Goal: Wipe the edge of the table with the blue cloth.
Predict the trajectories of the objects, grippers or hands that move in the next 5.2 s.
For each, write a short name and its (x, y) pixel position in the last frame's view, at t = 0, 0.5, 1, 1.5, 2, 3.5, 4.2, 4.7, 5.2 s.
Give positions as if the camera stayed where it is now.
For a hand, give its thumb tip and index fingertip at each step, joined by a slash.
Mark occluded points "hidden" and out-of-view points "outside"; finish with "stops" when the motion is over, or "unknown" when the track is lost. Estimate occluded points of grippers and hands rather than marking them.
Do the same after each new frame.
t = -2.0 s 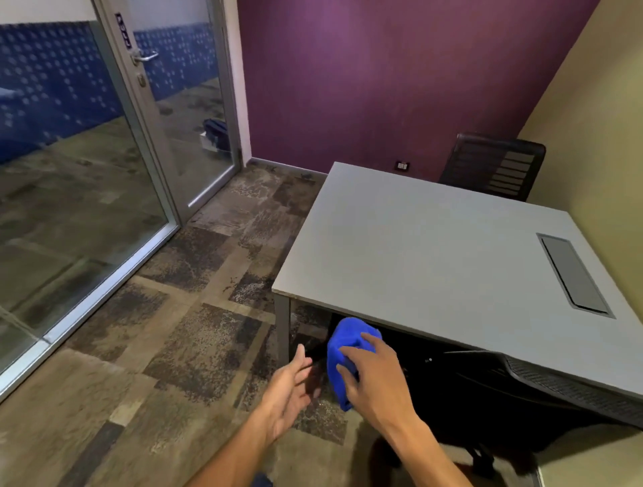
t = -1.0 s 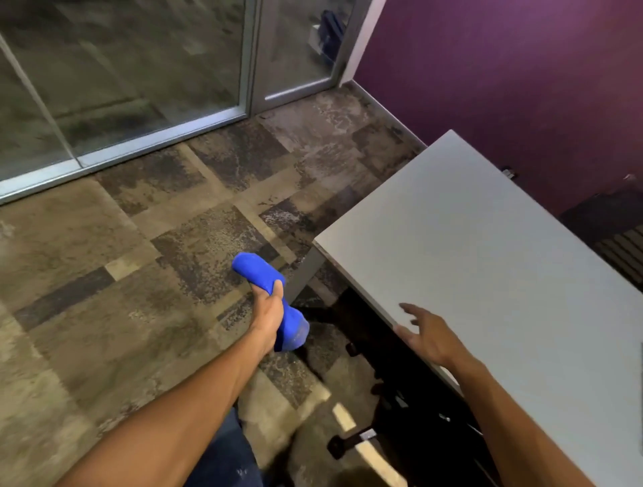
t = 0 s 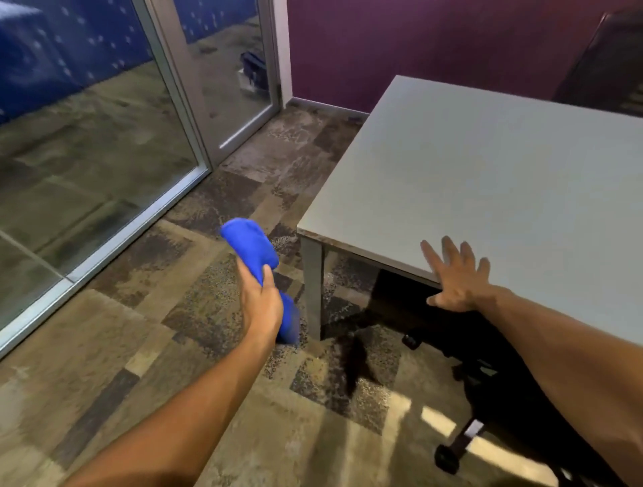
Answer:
blue cloth: (263, 273) (307, 239) (331, 248) (373, 271) (389, 349) (392, 285) (359, 322) (286, 321) (155, 265)
left hand: (263, 266)/(245, 247) (316, 245)/(292, 226) (344, 272)/(327, 237) (365, 296)/(372, 257) (372, 336)/(394, 331) (406, 303)/(409, 269) (335, 305)/(329, 286) (239, 282)/(251, 290) (148, 267)/(130, 234)
right hand: (424, 299)/(427, 239) (454, 290)/(426, 238) (457, 290)/(424, 237) (456, 293)/(425, 237) (456, 294)/(424, 238) (465, 288)/(426, 238) (459, 287)/(431, 237) (474, 283)/(435, 251) unknown

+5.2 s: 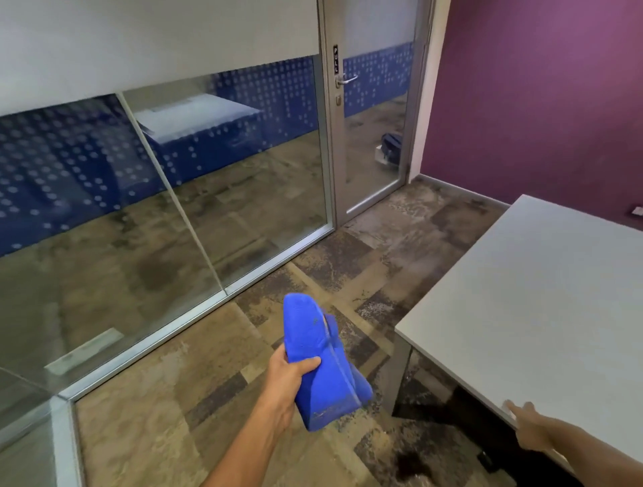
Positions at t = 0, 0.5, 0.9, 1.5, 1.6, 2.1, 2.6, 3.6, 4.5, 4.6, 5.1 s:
blue cloth: (321, 363) (296, 301) (311, 283) (349, 248) (346, 243) (343, 231) (385, 244) (435, 283) (399, 311) (389, 321) (380, 321)
left hand: (319, 364)/(314, 343) (283, 295)/(295, 295) (302, 272)/(316, 281) (350, 245)/(346, 247) (346, 241)/(345, 236) (340, 229)/(342, 223) (378, 238)/(393, 226) (417, 297)/(441, 279) (381, 322)/(411, 311) (372, 330)/(403, 318) (368, 319)/(394, 313)

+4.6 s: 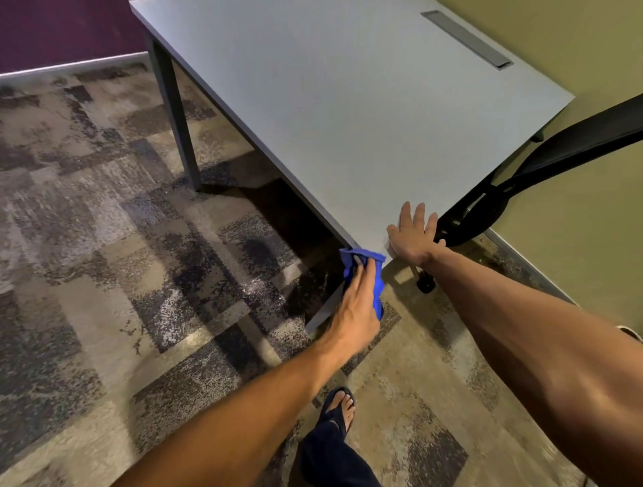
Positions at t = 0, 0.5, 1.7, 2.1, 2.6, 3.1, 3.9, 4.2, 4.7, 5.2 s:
blue cloth: (365, 276) (356, 292) (434, 330) (323, 321) (290, 186) (352, 247) (406, 309) (391, 214) (412, 171) (419, 161)
left hand: (366, 311)/(376, 251) (343, 314)/(345, 266) (442, 347)/(435, 307) (310, 313)/(308, 290) (289, 192)/(271, 164) (354, 262)/(346, 228) (387, 309)/(402, 277) (374, 224)/(393, 190) (424, 149)/(406, 145) (432, 162)/(423, 147)
right hand: (391, 229)/(403, 207) (389, 228)/(404, 208) (390, 230)/(406, 209) (389, 230)/(405, 210) (387, 229)/(402, 211) (388, 229)/(402, 209) (394, 235)/(403, 212) (416, 238)/(411, 222) (465, 249)/(454, 242) (484, 191)/(476, 192)

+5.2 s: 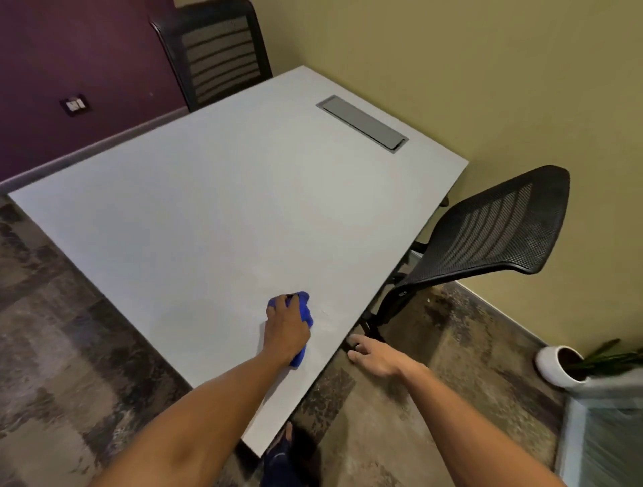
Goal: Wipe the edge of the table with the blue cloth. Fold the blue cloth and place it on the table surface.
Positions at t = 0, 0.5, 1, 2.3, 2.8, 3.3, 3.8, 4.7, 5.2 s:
blue cloth: (292, 323) (306, 332) (302, 334) (344, 323) (291, 299) (264, 302) (237, 247) (237, 252) (226, 231)
left hand: (302, 325)/(298, 303) (326, 344)/(328, 318) (320, 346)/(325, 313) (344, 313)/(328, 297) (286, 268)/(262, 283) (246, 303)/(229, 305) (155, 233)/(142, 244) (171, 266)/(156, 253) (182, 249)/(160, 229)
right hand: (347, 352)/(352, 335) (351, 346)/(355, 331) (349, 316)/(349, 306) (353, 301)/(327, 300) (296, 275)/(282, 260) (261, 225)/(264, 222) (244, 158)/(234, 161) (243, 196)/(241, 215) (254, 204)/(254, 164)

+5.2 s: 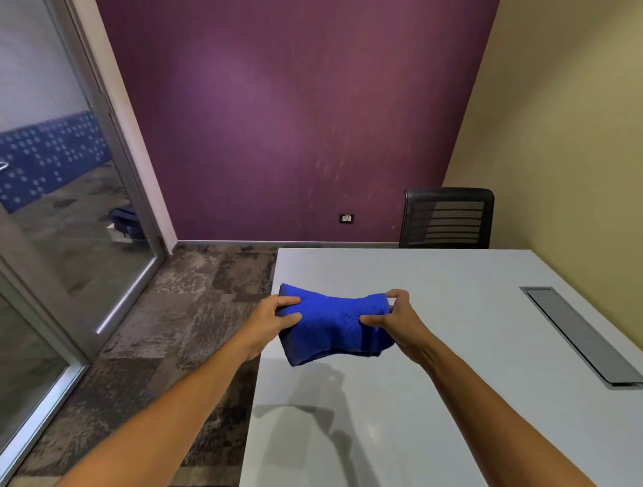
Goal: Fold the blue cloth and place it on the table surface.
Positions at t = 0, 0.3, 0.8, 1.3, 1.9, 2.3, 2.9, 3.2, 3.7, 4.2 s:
blue cloth: (333, 324) (332, 321) (345, 328) (360, 337) (362, 330) (363, 284) (337, 237) (326, 244) (317, 273) (310, 264)
left hand: (301, 317)/(302, 299) (304, 333)/(303, 299) (299, 319)/(304, 308) (309, 318)/(295, 314) (320, 329)/(312, 313) (320, 280)/(322, 270) (304, 238)/(302, 230) (296, 245)/(295, 239) (295, 273)/(292, 272) (289, 266)/(288, 263)
right hand: (359, 319)/(381, 295) (361, 331)/(358, 295) (382, 329)/(387, 320) (407, 317)/(411, 307) (403, 327)/(401, 312) (401, 276)/(398, 269) (368, 237)/(366, 234) (354, 240)/(352, 236) (341, 271)/(340, 266) (331, 263)/(329, 258)

